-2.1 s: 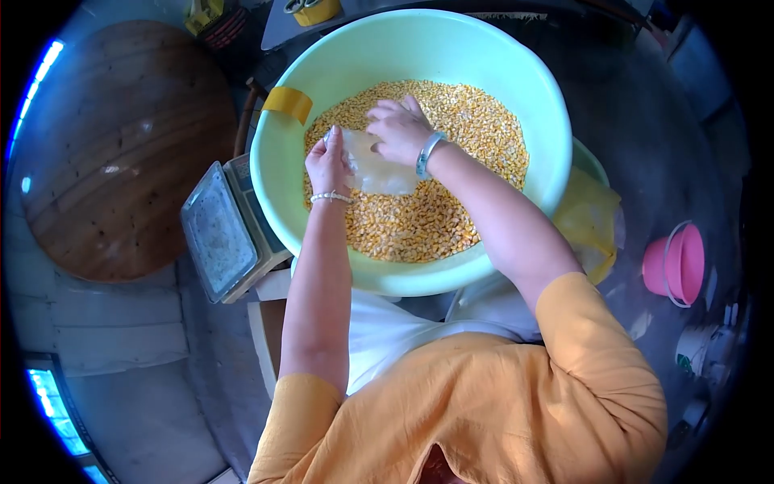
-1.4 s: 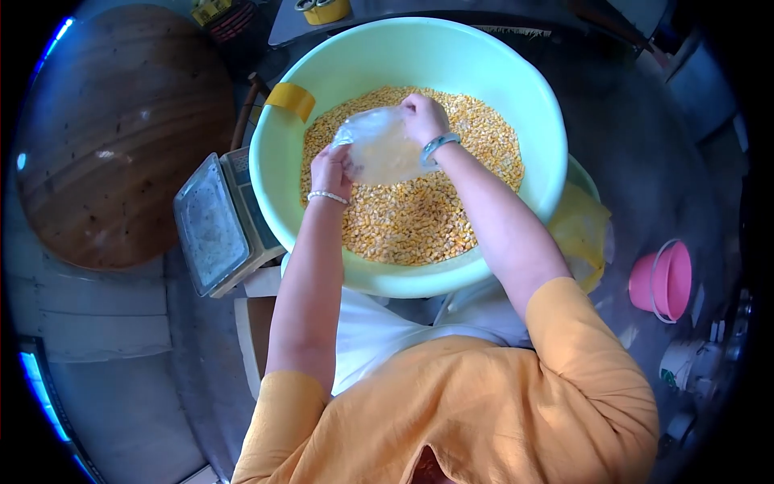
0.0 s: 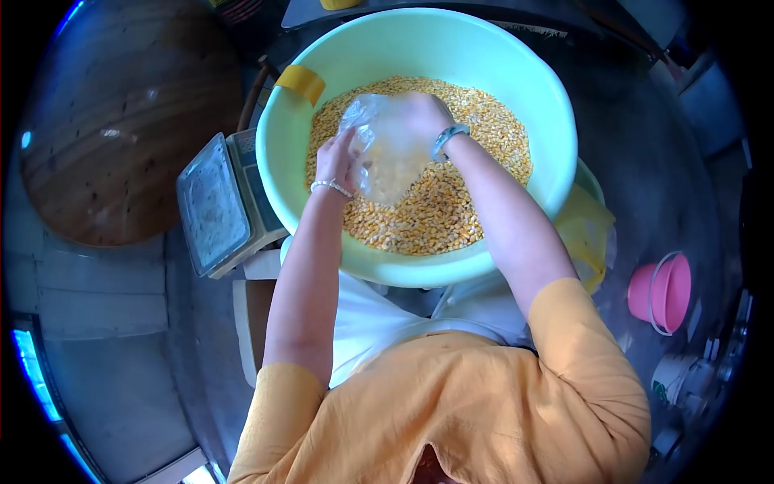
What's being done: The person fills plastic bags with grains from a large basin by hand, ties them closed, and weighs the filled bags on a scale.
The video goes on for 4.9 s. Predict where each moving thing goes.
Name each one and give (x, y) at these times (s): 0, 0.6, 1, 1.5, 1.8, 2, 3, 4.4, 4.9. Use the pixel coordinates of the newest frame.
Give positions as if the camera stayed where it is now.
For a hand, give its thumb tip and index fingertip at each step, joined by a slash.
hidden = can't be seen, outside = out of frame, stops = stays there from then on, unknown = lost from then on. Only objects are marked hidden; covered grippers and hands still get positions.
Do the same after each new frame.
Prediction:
clear plastic bag: (385, 145) (373, 153) (396, 173) (373, 168) (390, 163) (387, 157) (371, 166) (358, 170) (370, 177)
left hand: (351, 128)/(355, 136) (339, 155)/(328, 157) (383, 160)/(384, 158) (402, 200)/(402, 179) (398, 221)/(402, 207) (394, 191)/(393, 186) (367, 190)/(351, 150) (386, 224)/(381, 215) (342, 174)/(328, 142)
right hand: (394, 124)/(397, 114) (421, 126)/(420, 124) (405, 148)/(411, 142) (387, 139)/(397, 142) (409, 117)/(408, 118) (396, 99)/(390, 93) (388, 171)/(379, 152) (393, 171)/(379, 174) (383, 138)/(367, 139)

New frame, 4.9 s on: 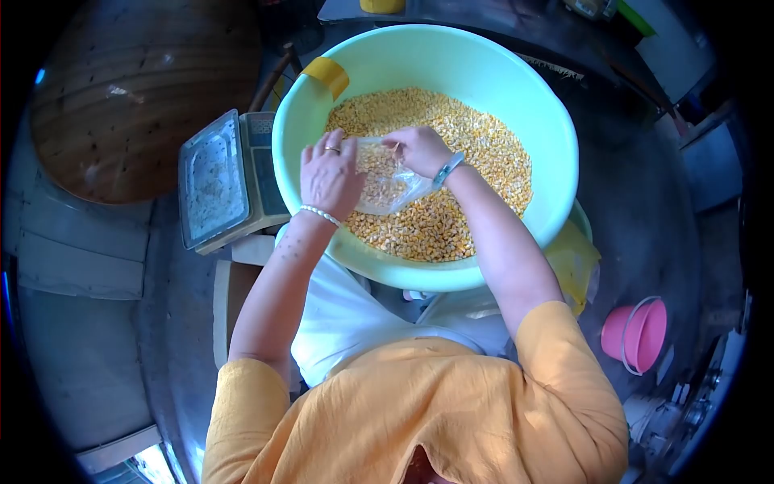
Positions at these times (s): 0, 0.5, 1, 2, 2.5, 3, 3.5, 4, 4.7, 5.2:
clear plastic bag: (383, 178) (389, 173) (386, 175) (368, 184) (365, 186) (372, 182) (385, 176) (383, 176) (379, 177) (364, 184)
left hand: (358, 170)/(351, 136) (336, 172)/(327, 152) (337, 170)/(326, 158) (323, 172)/(325, 168) (323, 172)/(325, 168) (325, 171)/(325, 167) (329, 167)/(326, 167) (329, 168)/(327, 170) stops
right hand: (401, 144)/(386, 142) (454, 142)/(451, 137) (425, 164)/(439, 158) (365, 148)/(376, 150) (362, 167)/(363, 166) (374, 180)/(365, 178) (486, 159)/(501, 146) (475, 168)/(486, 164) (435, 111)/(444, 120) (377, 156)/(389, 158)

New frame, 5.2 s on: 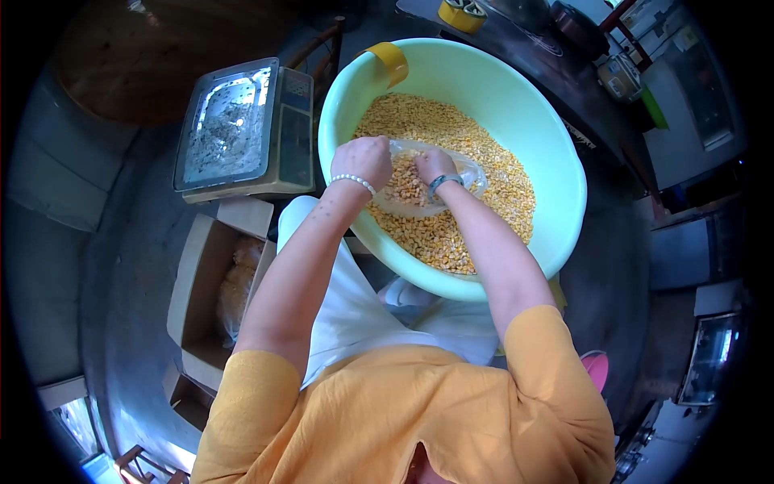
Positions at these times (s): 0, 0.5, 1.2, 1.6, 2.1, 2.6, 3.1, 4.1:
clear plastic bag: (412, 181) (421, 180) (434, 183) (434, 182) (434, 182) (431, 182) (438, 176) (430, 183)
right hand: (414, 158)/(422, 163) (435, 182)/(425, 171) (494, 164)/(496, 151) (474, 194)/(479, 187) (482, 191)/(481, 194) (468, 140)/(471, 154) (378, 157)/(382, 158) (500, 152)/(496, 146)

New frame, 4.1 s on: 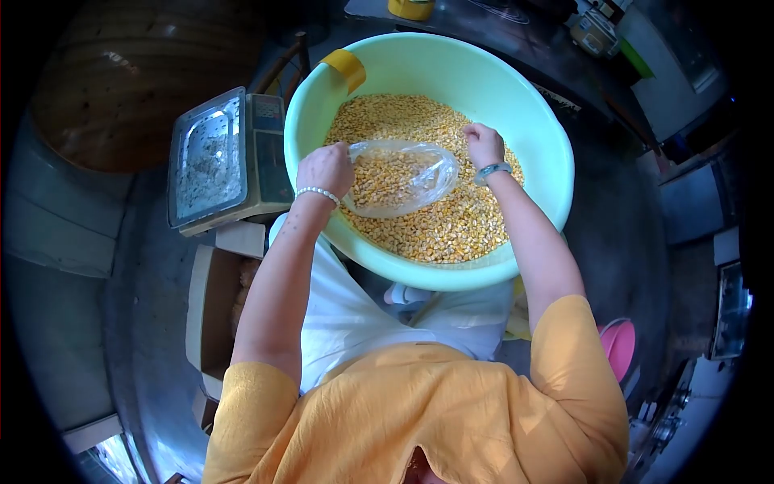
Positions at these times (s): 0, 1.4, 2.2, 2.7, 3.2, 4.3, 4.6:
right hand: (470, 133)/(465, 128) (468, 148)/(475, 159) (407, 163)/(413, 164) (418, 173)/(409, 174) (467, 161)/(467, 152) (444, 174)/(451, 181) (461, 147)/(469, 156)

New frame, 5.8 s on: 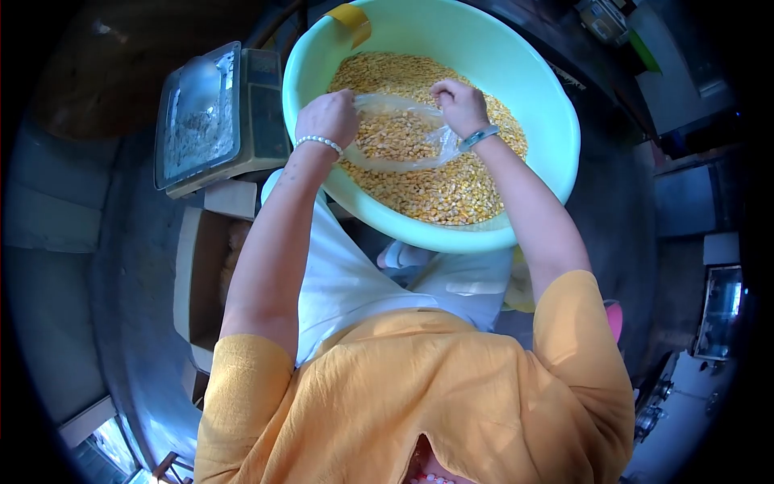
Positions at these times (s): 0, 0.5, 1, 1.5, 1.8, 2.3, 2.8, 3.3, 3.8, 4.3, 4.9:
right hand: (442, 93)/(430, 91) (451, 144)/(457, 136) (447, 137)/(456, 142) (449, 138)/(454, 145) (467, 102)/(471, 114) (399, 119)/(406, 123) (416, 109)/(418, 114) (476, 123)/(476, 120) (442, 140)/(451, 140) (449, 137)/(455, 146) (466, 114)/(471, 123)

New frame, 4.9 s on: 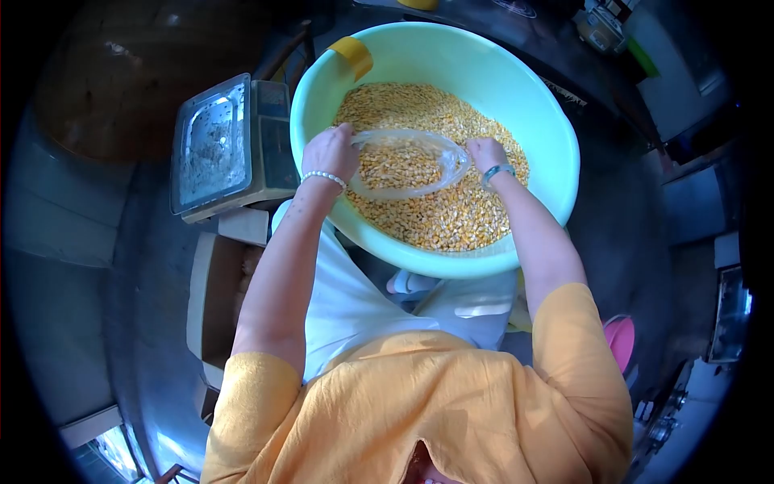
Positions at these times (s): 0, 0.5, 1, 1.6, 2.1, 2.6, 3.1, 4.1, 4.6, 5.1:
right hand: (466, 141)/(472, 150) (368, 145)/(380, 148) (389, 130)/(381, 135) (454, 163)/(459, 158) (443, 165)/(453, 170) (450, 161)/(455, 168) (460, 113)/(458, 127) (443, 114)/(433, 114) (458, 168)/(462, 169) (450, 174)/(456, 176)

